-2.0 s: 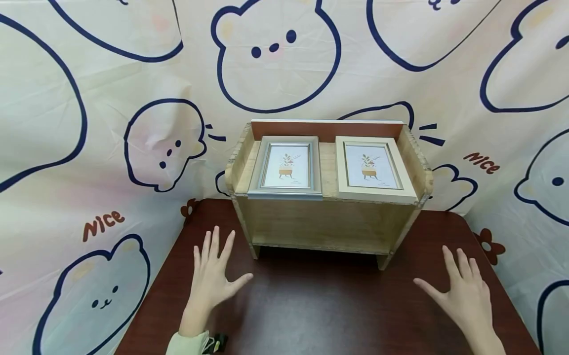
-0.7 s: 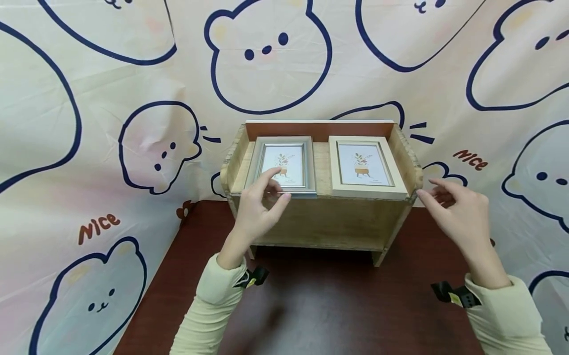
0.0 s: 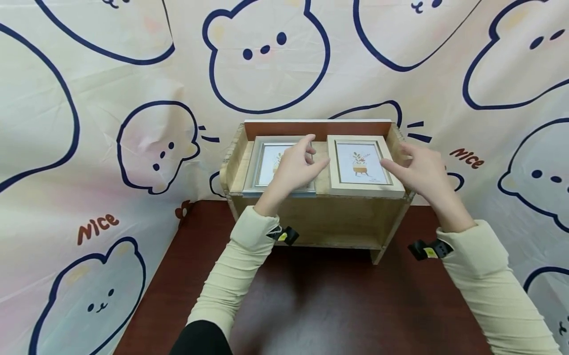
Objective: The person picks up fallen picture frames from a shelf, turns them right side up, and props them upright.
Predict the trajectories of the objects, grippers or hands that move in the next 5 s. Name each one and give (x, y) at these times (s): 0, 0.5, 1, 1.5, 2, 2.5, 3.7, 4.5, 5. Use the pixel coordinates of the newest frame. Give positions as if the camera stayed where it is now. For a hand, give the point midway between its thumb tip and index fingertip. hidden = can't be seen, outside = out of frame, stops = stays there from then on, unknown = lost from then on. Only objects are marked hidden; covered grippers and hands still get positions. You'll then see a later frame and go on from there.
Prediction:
cream wooden picture frame: (362, 164) (362, 164) (362, 164) (359, 164) (358, 163) (357, 160) (358, 154) (365, 141) (366, 141)
left hand: (316, 146) (324, 141) (329, 147) (327, 152) (327, 159) (325, 161) (327, 152) (330, 140) (331, 139)
right hand: (384, 153) (365, 149) unknown

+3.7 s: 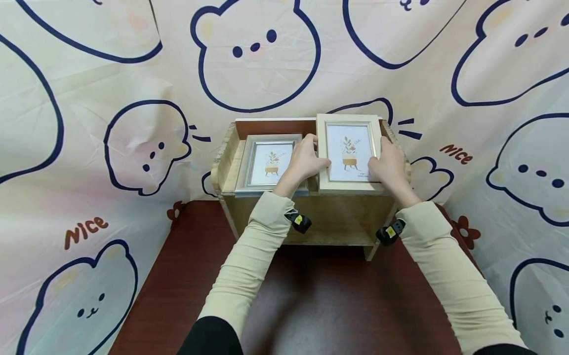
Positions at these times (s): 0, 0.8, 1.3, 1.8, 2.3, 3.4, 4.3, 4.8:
cream wooden picture frame: (349, 152) (355, 139) (356, 138) (358, 135) (359, 135) (362, 129) stops
left hand: (319, 151) (322, 138) (322, 137) (322, 135) (322, 135) (323, 133) (321, 133) (322, 138)
right hand: (373, 149) (379, 134) (378, 132) (380, 130) (381, 130) (384, 123) (399, 88) (398, 86)

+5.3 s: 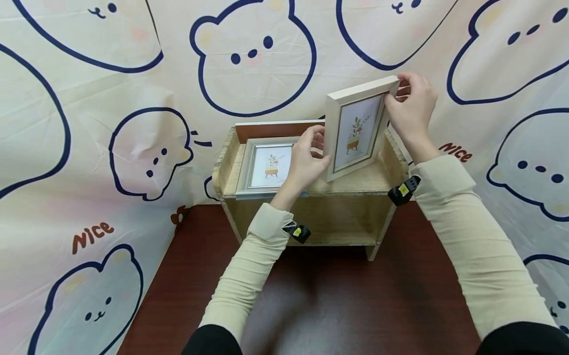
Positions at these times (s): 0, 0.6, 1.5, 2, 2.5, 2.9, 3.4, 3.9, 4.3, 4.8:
left hand: (323, 142) (329, 146) (330, 146) (334, 148) (341, 151) (346, 153) (350, 154) (342, 158) (342, 153) (338, 153)
right hand: (388, 83) (381, 81) (362, 81) (356, 82) (359, 83) (359, 82) (363, 80) (356, 86) stops

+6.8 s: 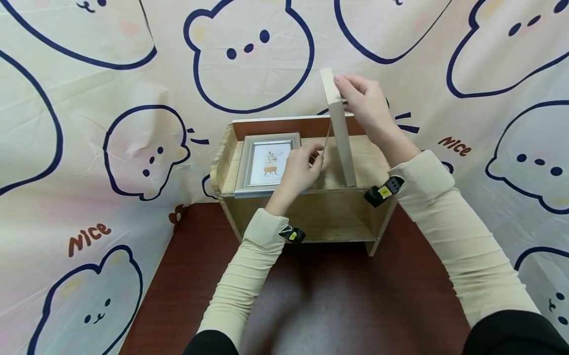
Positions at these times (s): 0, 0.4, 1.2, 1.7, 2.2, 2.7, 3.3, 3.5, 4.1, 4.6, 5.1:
left hand: (317, 153) (317, 151) (339, 147) (335, 142) (333, 143) (330, 142) (327, 139) (326, 138) (331, 142) (326, 145) (320, 141)
right hand: (328, 77) (327, 69) (322, 75) (323, 76) (332, 74) (339, 74) (347, 75) (348, 78) (355, 102) (359, 104) (369, 109)

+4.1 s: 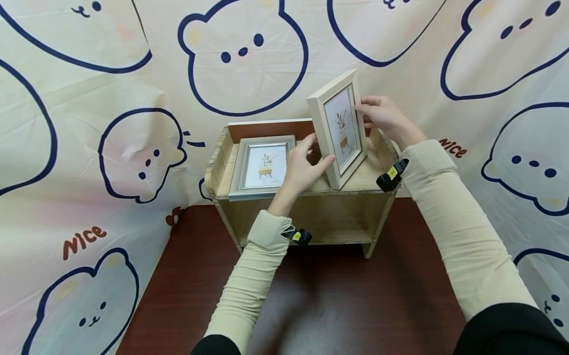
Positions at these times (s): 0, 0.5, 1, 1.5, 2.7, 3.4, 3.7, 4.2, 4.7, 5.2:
left hand: (324, 145) (319, 148) (313, 143) (309, 140) (303, 145) (284, 173) (265, 170) (242, 154) (238, 153) (231, 157)
right hand: (348, 105) (353, 106) (362, 111) (368, 117) (381, 124) (334, 168) (310, 171) (279, 158) stops

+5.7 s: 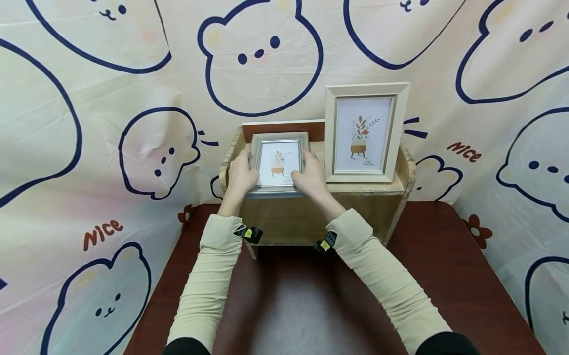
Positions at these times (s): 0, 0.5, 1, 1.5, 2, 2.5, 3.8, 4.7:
silver-grey picture frame: (279, 164) (277, 157) (277, 153) (272, 145) (271, 139) stops
left hand: (245, 159) (243, 154) (242, 153) (236, 148) (234, 143) (233, 144) (232, 147) (240, 154)
right hand: (293, 160) (295, 161) (296, 159) (298, 146) (300, 137) (297, 116) (286, 91) (286, 88)

